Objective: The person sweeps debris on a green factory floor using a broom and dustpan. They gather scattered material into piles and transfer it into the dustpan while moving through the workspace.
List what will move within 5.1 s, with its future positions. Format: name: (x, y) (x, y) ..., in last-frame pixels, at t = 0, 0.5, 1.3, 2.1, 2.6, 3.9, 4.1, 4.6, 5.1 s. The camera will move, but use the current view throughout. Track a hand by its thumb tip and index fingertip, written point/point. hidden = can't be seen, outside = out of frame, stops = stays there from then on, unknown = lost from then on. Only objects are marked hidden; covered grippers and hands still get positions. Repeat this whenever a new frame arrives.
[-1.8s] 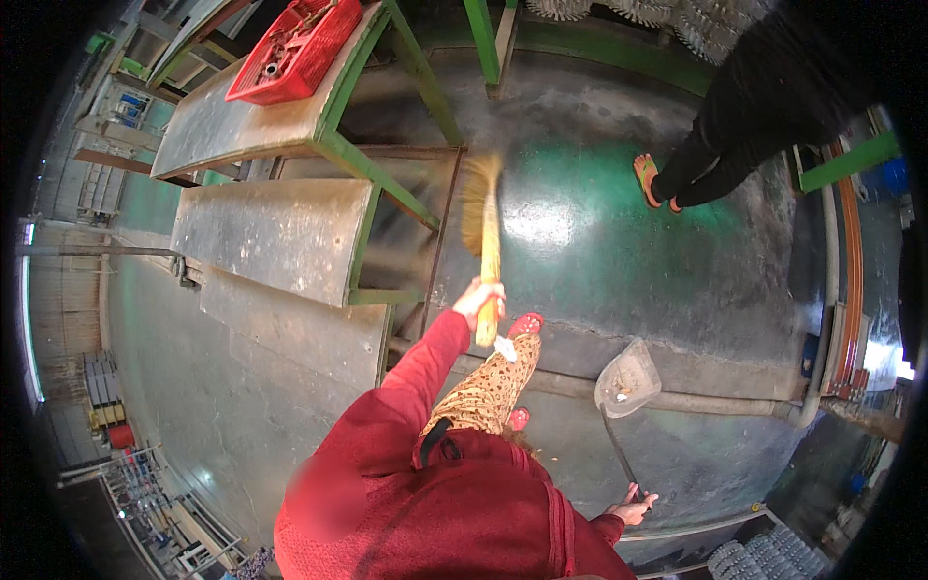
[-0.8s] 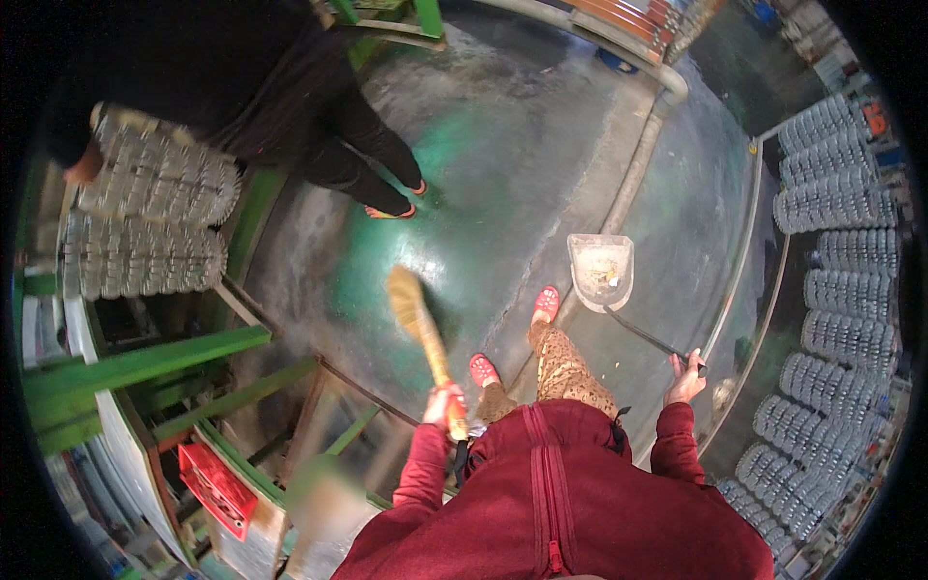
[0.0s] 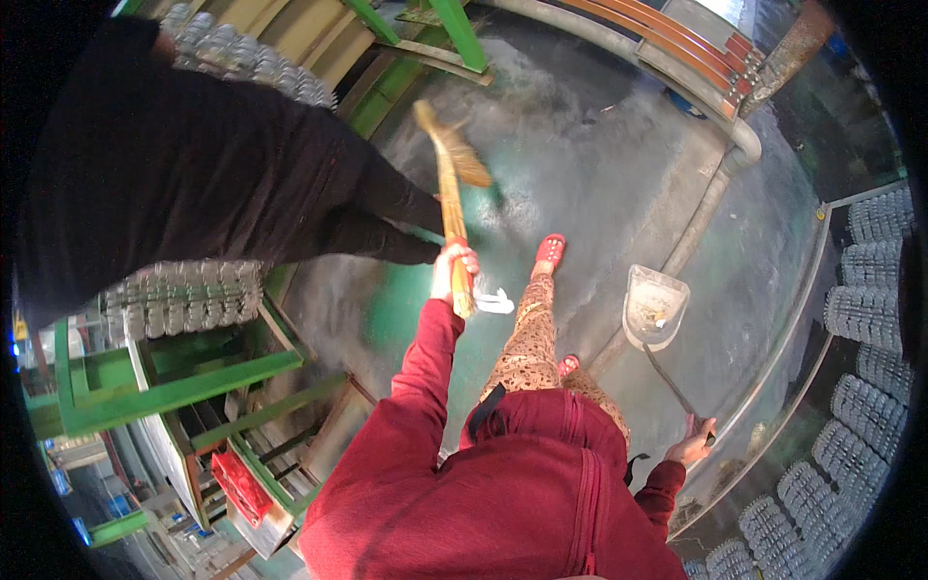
straw broom with red grip: (450, 196) (429, 116) (561, 133) (596, 161) (583, 129) (692, 152) (709, 148) (731, 269) (805, 256)
long-handled translucent dustpan: (654, 310) (631, 210) (631, 177) (650, 187) (661, 204) (713, 242) (715, 268) (703, 357) (666, 408)
left hand: (463, 250)/(460, 249) (449, 129)/(446, 132) (537, 198)/(531, 177) (544, 183)/(554, 173) (533, 181)/(535, 177) (631, 136)/(628, 129) (655, 144)/(662, 135) (694, 242)/(691, 243) (772, 240)/(771, 235)
right hand: (713, 420)/(705, 424) (716, 330)/(707, 336) (697, 249)/(694, 254) (681, 215)/(682, 225) (706, 248)/(704, 255) (707, 308)/(703, 316) (693, 340)/(684, 344) (647, 431)/(640, 430) (604, 476)/(598, 469)

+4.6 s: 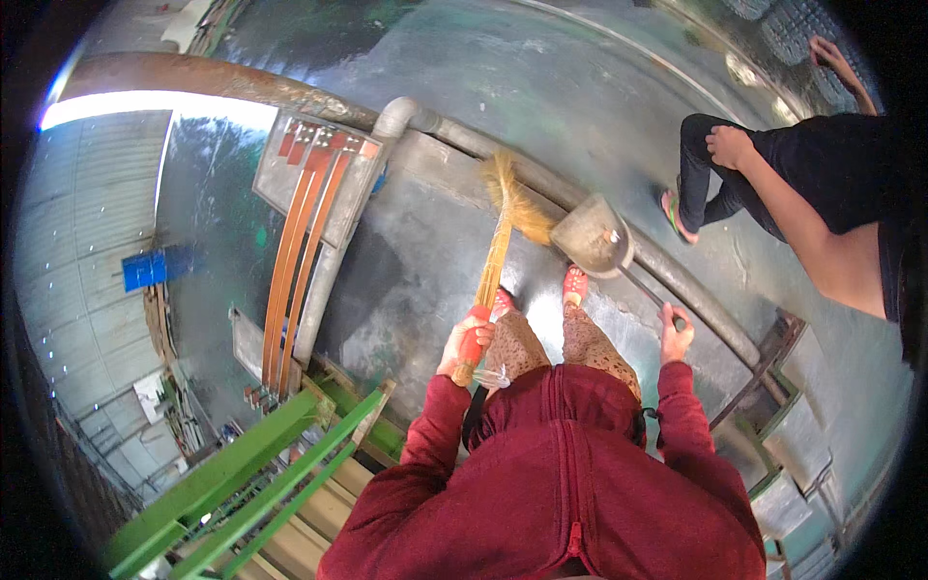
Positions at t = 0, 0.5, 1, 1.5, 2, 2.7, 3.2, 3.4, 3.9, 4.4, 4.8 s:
straw broom with red grip: (497, 254) (456, 175) (402, 63) (429, 62) (589, 135) (684, 203) (740, 188) (708, 144) (676, 138) (780, 283) (801, 287)
long-handled translucent dustpan: (594, 238) (649, 266) (651, 228) (637, 194) (664, 209) (698, 323) (691, 333) (696, 328) (699, 347) (708, 328) (697, 357)
left hand: (478, 319)/(481, 313) (452, 245)/(448, 236) (394, 109)/(394, 108) (431, 97)/(429, 96) (562, 168)/(565, 166) (662, 217)/(656, 215) (707, 195)/(703, 193) (679, 172)/(676, 166) (676, 174)/(672, 173) (763, 296)/(758, 294) (794, 253)/(789, 251)
right hand: (666, 307)/(665, 311) (709, 336)/(702, 341) (716, 356)/(705, 360) (709, 361)/(688, 362) (687, 404)/(668, 400) (651, 452)/(641, 445) (631, 443)/(621, 431) (638, 434)/(628, 422) (618, 446)/(612, 433) (639, 428)/(631, 414) (617, 421)/(614, 406)

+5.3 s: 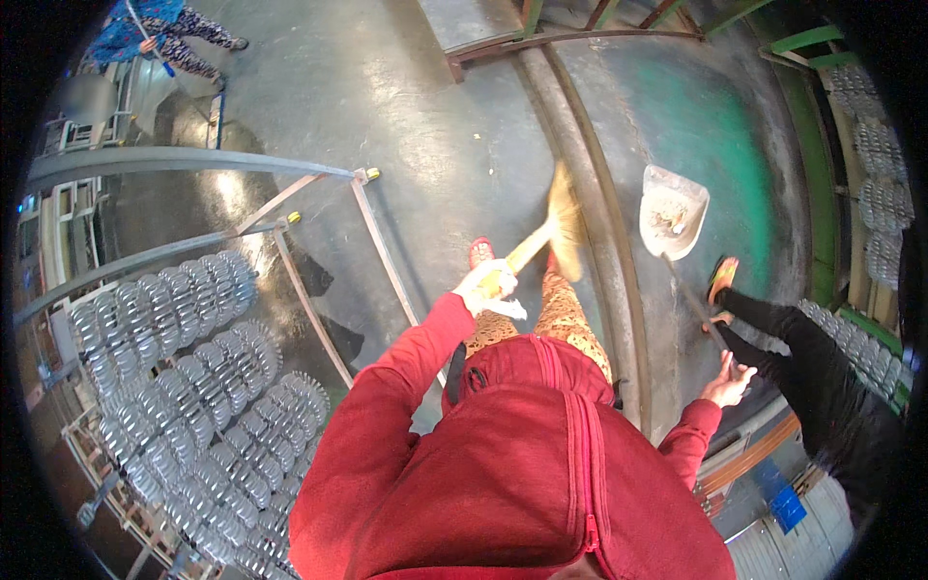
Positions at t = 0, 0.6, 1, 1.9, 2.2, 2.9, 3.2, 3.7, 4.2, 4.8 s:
straw broom with red grip: (536, 242) (476, 233) (472, 252) (415, 132) (464, 173) (491, 168) (450, 171) (429, 139) (511, 246) (493, 228)
long-handled translucent dustpan: (671, 215) (581, 301) (560, 282) (532, 164) (538, 165) (567, 182) (548, 190) (548, 248) (561, 310) (556, 337)
left hand: (503, 271)/(505, 279) (446, 318)/(449, 299) (448, 312)/(452, 303) (397, 197)/(398, 184) (409, 233)/(420, 216) (419, 208)/(428, 196) (349, 211)/(361, 205) (402, 170)/(403, 164) (433, 274)/(453, 255) (395, 246)/(407, 232)
right hand: (756, 372)/(740, 370) (657, 408)/(645, 411) (639, 342)/(632, 347) (579, 201)/(582, 209) (580, 202)/(583, 208) (570, 200)/(573, 202) (554, 196)/(554, 201) (562, 314)/(558, 314) (550, 364)/(549, 365) (541, 370)/(541, 369)

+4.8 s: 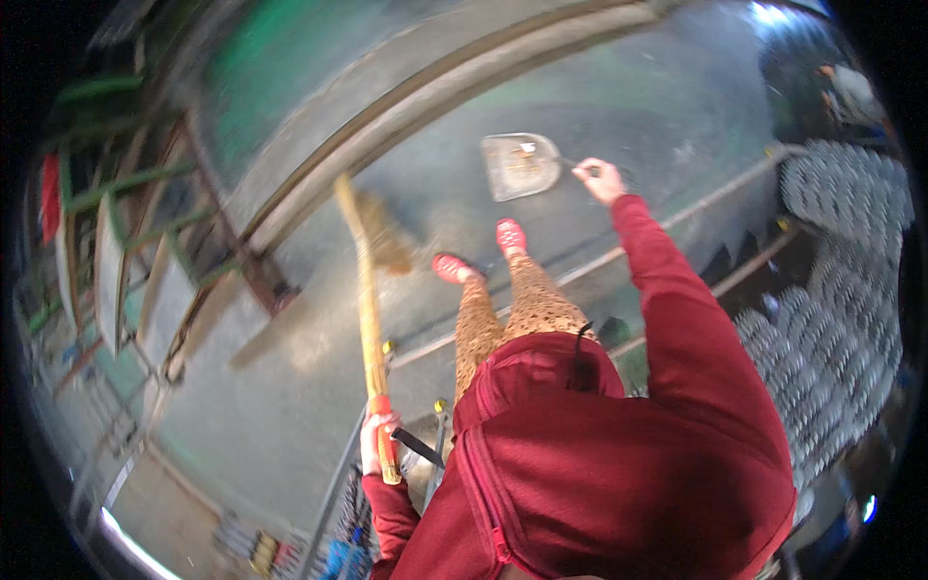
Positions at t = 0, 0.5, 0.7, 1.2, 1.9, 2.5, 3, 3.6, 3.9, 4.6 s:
straw broom with red grip: (368, 312) (447, 263) (459, 269) (337, 318) (537, 182) (568, 145) (647, 154) (614, 83) (669, 155) (539, 126)
long-handled translucent dustpan: (522, 165) (510, 167) (521, 166) (571, 178) (643, 145) (664, 133) (674, 138) (692, 147) (697, 155) (704, 141)
left hand: (387, 415)/(383, 397) (448, 354)/(443, 334) (436, 381)/(437, 361) (344, 361)/(344, 359) (549, 266)/(536, 250) (558, 257)/(544, 242) (625, 213)/(616, 203) (596, 147)/(576, 125) (643, 201)/(635, 195) (522, 173)/(513, 174)
right hand: (574, 172)/(577, 171) (557, 168)/(562, 167) (570, 161)/(573, 161) (684, 215)/(682, 217) (711, 182)/(710, 185) (710, 168)/(709, 173) (709, 169)/(708, 172) (734, 191)/(731, 196) (733, 202)/(732, 205) (755, 199)/(747, 204)

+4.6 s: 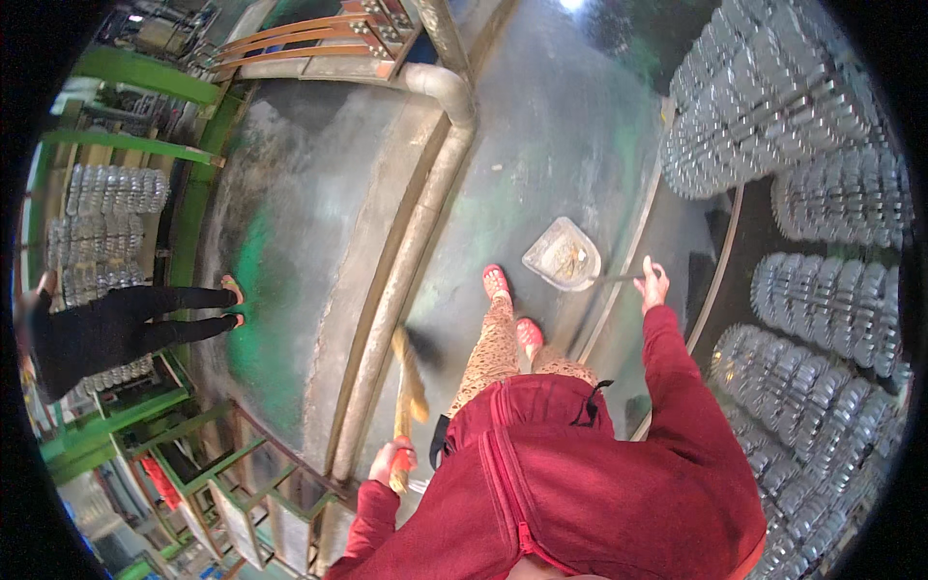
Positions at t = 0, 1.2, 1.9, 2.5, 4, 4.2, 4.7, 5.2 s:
straw broom with red grip: (405, 402) (444, 317) (410, 552) (369, 579) outside outside outside outside
long-handled translucent dustpan: (564, 257) (547, 187) (411, 365) (314, 535) outside outside outside outside
left hand: (404, 443)/(405, 442) (473, 365)/(475, 358) (431, 542)/(434, 540) (388, 579)/(390, 576) outside outside outside outside
right hand: (648, 258)/(648, 264) (628, 131)/(633, 136) (396, 253)/(414, 252) (244, 490)/(254, 489) outside outside outside outside

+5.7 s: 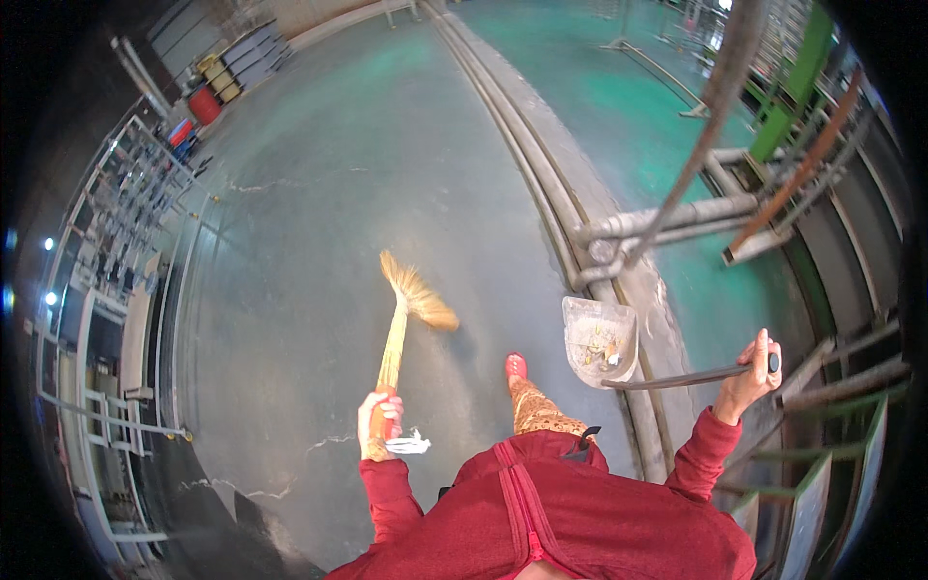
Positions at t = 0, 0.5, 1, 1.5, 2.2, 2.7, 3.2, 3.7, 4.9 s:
straw broom with red grip: (394, 345) (352, 251) (343, 168) (357, 107) (368, 44) (392, 15) outside outside outside
long-handled translucent dustpan: (600, 342) (491, 137) (461, 70) (455, 30) (442, 2) outside outside outside outside
left hand: (384, 395)/(391, 392) (353, 273)/(356, 275) (342, 175)/(342, 177) (335, 115)/(336, 115) (358, 45)/(359, 47) (385, 18)/(385, 19) outside outside outside
right hand: (765, 331)/(754, 356) (609, 80)/(610, 98) (537, 26)/(533, 36) (493, 11)/(490, 15) outside outside outside outside outside

